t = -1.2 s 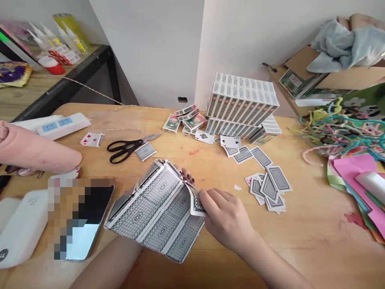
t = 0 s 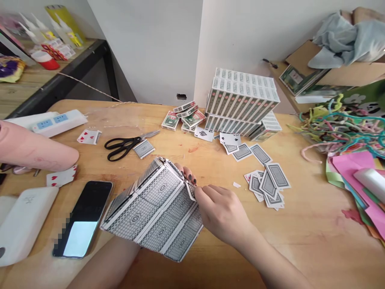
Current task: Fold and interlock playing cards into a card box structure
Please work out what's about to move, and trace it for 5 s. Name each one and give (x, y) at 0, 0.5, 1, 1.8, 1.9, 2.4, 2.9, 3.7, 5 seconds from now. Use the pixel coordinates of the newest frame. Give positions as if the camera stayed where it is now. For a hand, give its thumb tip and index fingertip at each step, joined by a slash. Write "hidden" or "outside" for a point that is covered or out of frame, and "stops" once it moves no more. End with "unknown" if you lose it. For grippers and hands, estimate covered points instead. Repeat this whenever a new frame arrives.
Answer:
box woven from playing cards: hidden hidden hidden (175, 194) (175, 194) (175, 194) (177, 192) (175, 190) (157, 201)
folded playing card: (192, 191) (199, 189) (206, 187) (198, 187) (196, 189) (195, 190) (203, 186) (204, 186) (154, 188)
right hand: (206, 196)/(198, 207) (202, 217)/(192, 176) (199, 207)/(198, 183) (200, 191)/(195, 179) (198, 185)/(194, 180) (194, 183)/(197, 184) (205, 175)/(204, 181) (205, 182)/(200, 179) (177, 187)/(168, 187)

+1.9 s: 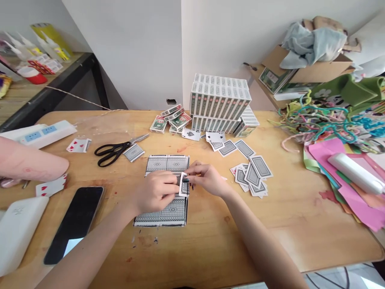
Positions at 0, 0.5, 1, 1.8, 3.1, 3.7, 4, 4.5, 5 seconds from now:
box woven from playing cards: (164, 191) (163, 191) (165, 189) (163, 187) (143, 196) (162, 192) (165, 192) (168, 190) (178, 184)
folded playing card: (183, 185) (183, 185) (189, 182) (190, 181) (139, 185) (180, 182) (184, 183) (189, 186) (193, 174)
left hand: (175, 188)/(176, 198) (171, 190)/(179, 196) (176, 192)/(179, 195) (177, 193)/(186, 194) unknown
right hand: (184, 180)/(181, 177) (180, 178)/(184, 180) (190, 171)/(191, 177) (190, 176)/(187, 175) (160, 181)/(154, 184) (176, 179)/(176, 173) (178, 177)/(181, 172) (183, 178)/(185, 175) (188, 169)/(187, 167)

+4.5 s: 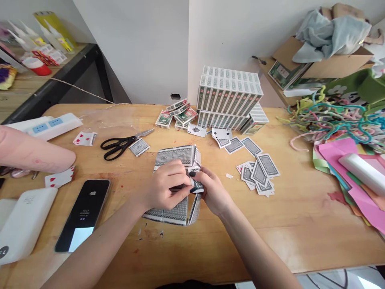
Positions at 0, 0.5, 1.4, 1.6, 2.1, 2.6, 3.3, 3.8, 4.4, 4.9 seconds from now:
box woven from playing cards: (174, 185) (186, 180) (194, 179) (194, 178) (193, 177) stops
folded playing card: (196, 182) (200, 170) (201, 167) (200, 166) (200, 164) (195, 165) (191, 167) (190, 167) stops
left hand: (190, 187)/(191, 191) (195, 185)/(195, 180) (200, 198)/(194, 178) (195, 195)/(192, 179) (195, 196)/(192, 178) (185, 184)/(186, 174) (185, 182)/(184, 175) (185, 181)/(180, 175) (185, 182)/(176, 160) (185, 182)/(177, 161)
right hand: (191, 174)/(192, 171) (195, 165)/(194, 163) (194, 166)/(195, 159) (193, 165)/(193, 159) (193, 162)/(194, 160) (186, 164)/(183, 159) (181, 167)/(184, 158) stops

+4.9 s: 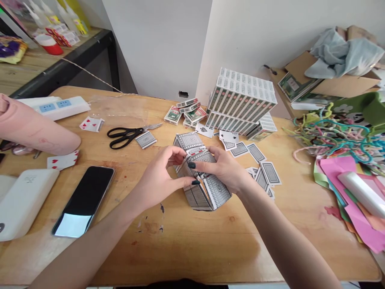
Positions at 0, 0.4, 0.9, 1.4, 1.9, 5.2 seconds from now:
box woven from playing cards: (201, 173) (201, 173) (204, 173) (205, 172) (207, 172) (209, 173)
folded playing card: (197, 165) (198, 165) (201, 165) (202, 165) (205, 164) (211, 164)
left hand: (194, 178)/(187, 157) (194, 171)/(185, 158) (201, 180)/(189, 157) (197, 179)/(190, 157) (194, 158)/(189, 157) (198, 170)/(199, 158)
right hand: (191, 165)/(194, 155) (191, 163)/(194, 156) (193, 165)/(195, 156) (191, 166)/(195, 155) (194, 167)/(194, 156) (226, 154)/(207, 162)

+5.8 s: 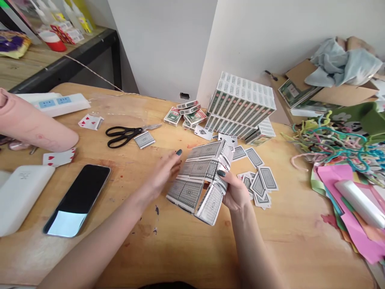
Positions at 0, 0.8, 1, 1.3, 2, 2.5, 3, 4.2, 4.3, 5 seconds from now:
box woven from playing cards: (200, 181) (180, 183) (179, 181) (179, 178) (180, 178) (179, 176) (181, 177) (198, 179) stops
folded playing card: (219, 174) (205, 183) (205, 183) hidden hidden hidden hidden (206, 174) (207, 175) hidden
right hand: (218, 173)/(210, 166) (204, 182)/(198, 166) (202, 182)/(198, 167) (200, 172)/(198, 164) (197, 169)/(195, 164) (199, 171)/(195, 165) (198, 174)/(198, 161) (203, 168)/(203, 159) (204, 168)/(204, 159) (218, 174)/(213, 168)

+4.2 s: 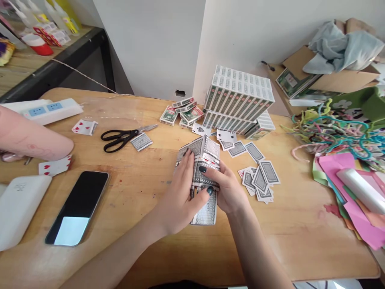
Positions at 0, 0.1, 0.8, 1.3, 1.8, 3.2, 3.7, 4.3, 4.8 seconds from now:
box woven from playing cards: (199, 180) (198, 180) (201, 181) (191, 174) (183, 173) (178, 173) stops
left hand: (205, 190)/(192, 154) (206, 190)/(193, 154) (216, 192)/(214, 163) (185, 163)/(176, 146) (178, 167)/(178, 155) (181, 171)/(162, 142) (179, 174)/(177, 165) (175, 173)/(177, 160) (166, 158)/(175, 159)
right hand: (202, 168)/(202, 158) (203, 169)/(203, 158) (218, 173)/(213, 167) (210, 166)/(204, 163) (204, 166)/(198, 160) (197, 171)/(194, 165) (196, 167)/(194, 166) stops

